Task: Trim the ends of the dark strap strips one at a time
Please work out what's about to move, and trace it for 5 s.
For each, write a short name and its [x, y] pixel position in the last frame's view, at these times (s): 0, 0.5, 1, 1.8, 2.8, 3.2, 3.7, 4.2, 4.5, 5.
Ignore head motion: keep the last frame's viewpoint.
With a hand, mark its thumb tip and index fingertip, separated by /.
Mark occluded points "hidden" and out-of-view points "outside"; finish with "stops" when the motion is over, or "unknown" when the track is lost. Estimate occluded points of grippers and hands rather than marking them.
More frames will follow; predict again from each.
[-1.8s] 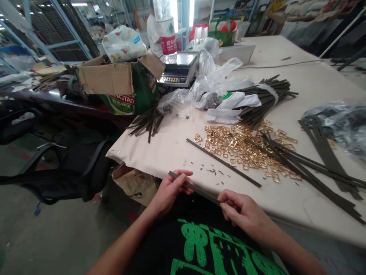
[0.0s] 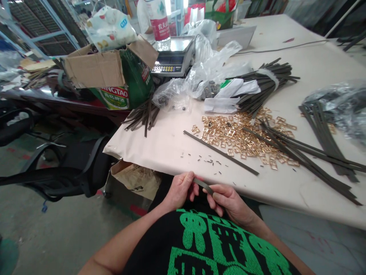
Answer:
dark strap strip: [207, 188] [208, 195] [208, 197] [212, 197] [210, 190] [209, 191] [208, 188] [203, 183] [220, 193] [233, 196]
left hand: [194, 171]/[203, 180] [184, 173]/[189, 181] [177, 174]/[179, 186] [186, 189]/[192, 188] [209, 194]/[209, 195] [206, 195]/[209, 198] [207, 191]/[204, 191] [194, 165]/[190, 157] [182, 166]/[183, 164] [191, 172]/[193, 173]
right hand: [211, 194]/[201, 194] [219, 204]/[214, 208] [225, 208]/[221, 211] [219, 200]/[218, 202] [213, 190]/[208, 191] [213, 191]/[206, 195] [229, 182]/[226, 188] [205, 190]/[201, 197] [229, 194]/[226, 209] [242, 197]/[237, 212]

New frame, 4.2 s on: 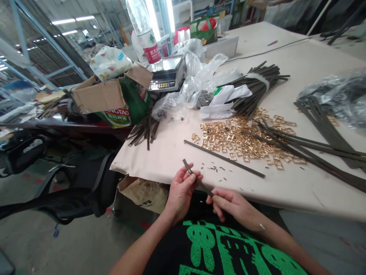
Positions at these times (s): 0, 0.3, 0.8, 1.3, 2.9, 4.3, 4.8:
dark strap strip: [208, 192] [227, 201] [239, 204] [244, 196] [323, 142] stops
dark strap strip: [224, 158] [224, 158] [224, 158] [224, 158] [220, 154] [226, 207] [209, 205]
left hand: [196, 174]/[192, 166] [185, 176]/[186, 174] [194, 182]/[196, 182] [203, 189]/[204, 190] [204, 205]/[215, 206] [194, 195]/[199, 193] [194, 188]/[201, 200]
right hand: [210, 198]/[208, 206] [235, 201]/[236, 218] [249, 202]/[248, 220] [270, 200]/[258, 192] [220, 153]/[220, 158] [235, 209]/[235, 217] [211, 209]/[207, 210]

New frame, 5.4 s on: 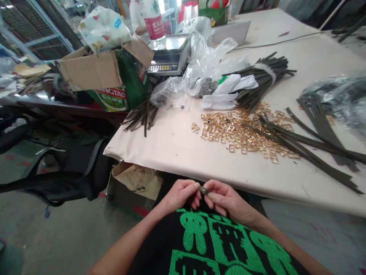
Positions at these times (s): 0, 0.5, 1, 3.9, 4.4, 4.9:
bunch of dark strap strips: [325, 130] [325, 130] [325, 130] [301, 152] [231, 193] [224, 195]
left hand: [202, 183]/[200, 198] [205, 187]/[204, 184] [203, 181]/[204, 186] [216, 190]/[216, 186] [196, 167]/[197, 172] [188, 168]/[191, 178]
right hand: [206, 193]/[204, 193] [206, 187]/[204, 186] [210, 189]/[205, 188] [282, 142]/[268, 159] [221, 187]/[219, 204] [210, 192]/[204, 188]

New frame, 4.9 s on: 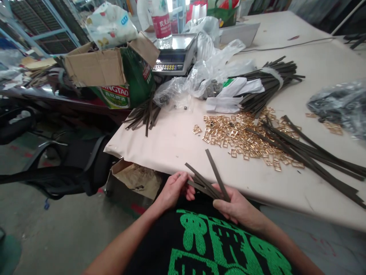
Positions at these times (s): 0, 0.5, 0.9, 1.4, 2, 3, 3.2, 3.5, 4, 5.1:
bunch of dark strap strips: [224, 202] [223, 199] [221, 197] [221, 196] [290, 169] [311, 245] [253, 225] [243, 205] [245, 206] [244, 201]
left hand: [189, 171]/[191, 181] [192, 175]/[194, 192] [197, 178]/[196, 195] [198, 178]/[198, 195] [229, 193]/[225, 203] [237, 227]/[231, 229] [239, 226]/[238, 225] [220, 178]/[220, 173] [215, 186]/[209, 189] [216, 191]/[212, 191]
right hand: [209, 197]/[203, 193] [210, 192]/[203, 192] [210, 195]/[202, 192] [211, 192]/[203, 190] [265, 165]/[264, 163] unknown

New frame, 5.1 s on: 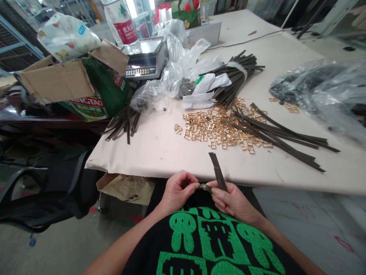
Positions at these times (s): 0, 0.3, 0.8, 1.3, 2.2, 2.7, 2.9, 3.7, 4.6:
bunch of dark strap strips: [223, 188] [222, 191] [226, 188] [223, 190] [241, 198] [245, 196] [247, 197] [234, 207] [238, 201]
left hand: [199, 184]/[196, 185] [204, 186]/[203, 187] [191, 177]/[191, 187] [195, 182]/[198, 183] [189, 191]/[190, 193] [188, 189]/[187, 191] [188, 188]/[186, 190] [187, 180]/[184, 186] [187, 172]/[188, 188]
right hand: [211, 188]/[205, 187] [208, 190]/[201, 187] [213, 188]/[206, 186] [211, 191]/[202, 190] [228, 199]/[221, 201] [229, 192]/[225, 199] [230, 193]/[225, 201] [225, 209]/[212, 201] [224, 201]/[224, 212]

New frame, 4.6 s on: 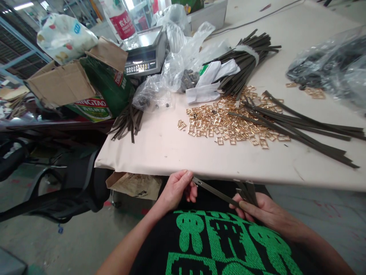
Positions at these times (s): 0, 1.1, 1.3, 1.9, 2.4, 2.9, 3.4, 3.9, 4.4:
bunch of dark strap strips: [248, 202] [354, 138] [270, 185] [212, 192] [220, 190] [220, 186] [214, 187] [215, 188] [222, 190]
left hand: [192, 171]/[193, 187] [200, 176]/[198, 187] [204, 172]/[204, 174] [200, 176]/[197, 174] [195, 175]/[191, 175] [201, 184]/[202, 180] [197, 182]/[204, 183] [202, 184]/[200, 183] [202, 190]/[199, 196]
right hand: [233, 201]/[233, 212] [313, 112]/[306, 122] [242, 178]/[235, 191] [201, 190]/[199, 207] [208, 188]/[202, 184] [208, 184]/[203, 180] [214, 189]/[201, 186] [209, 189]/[199, 184] [210, 189]/[201, 186]

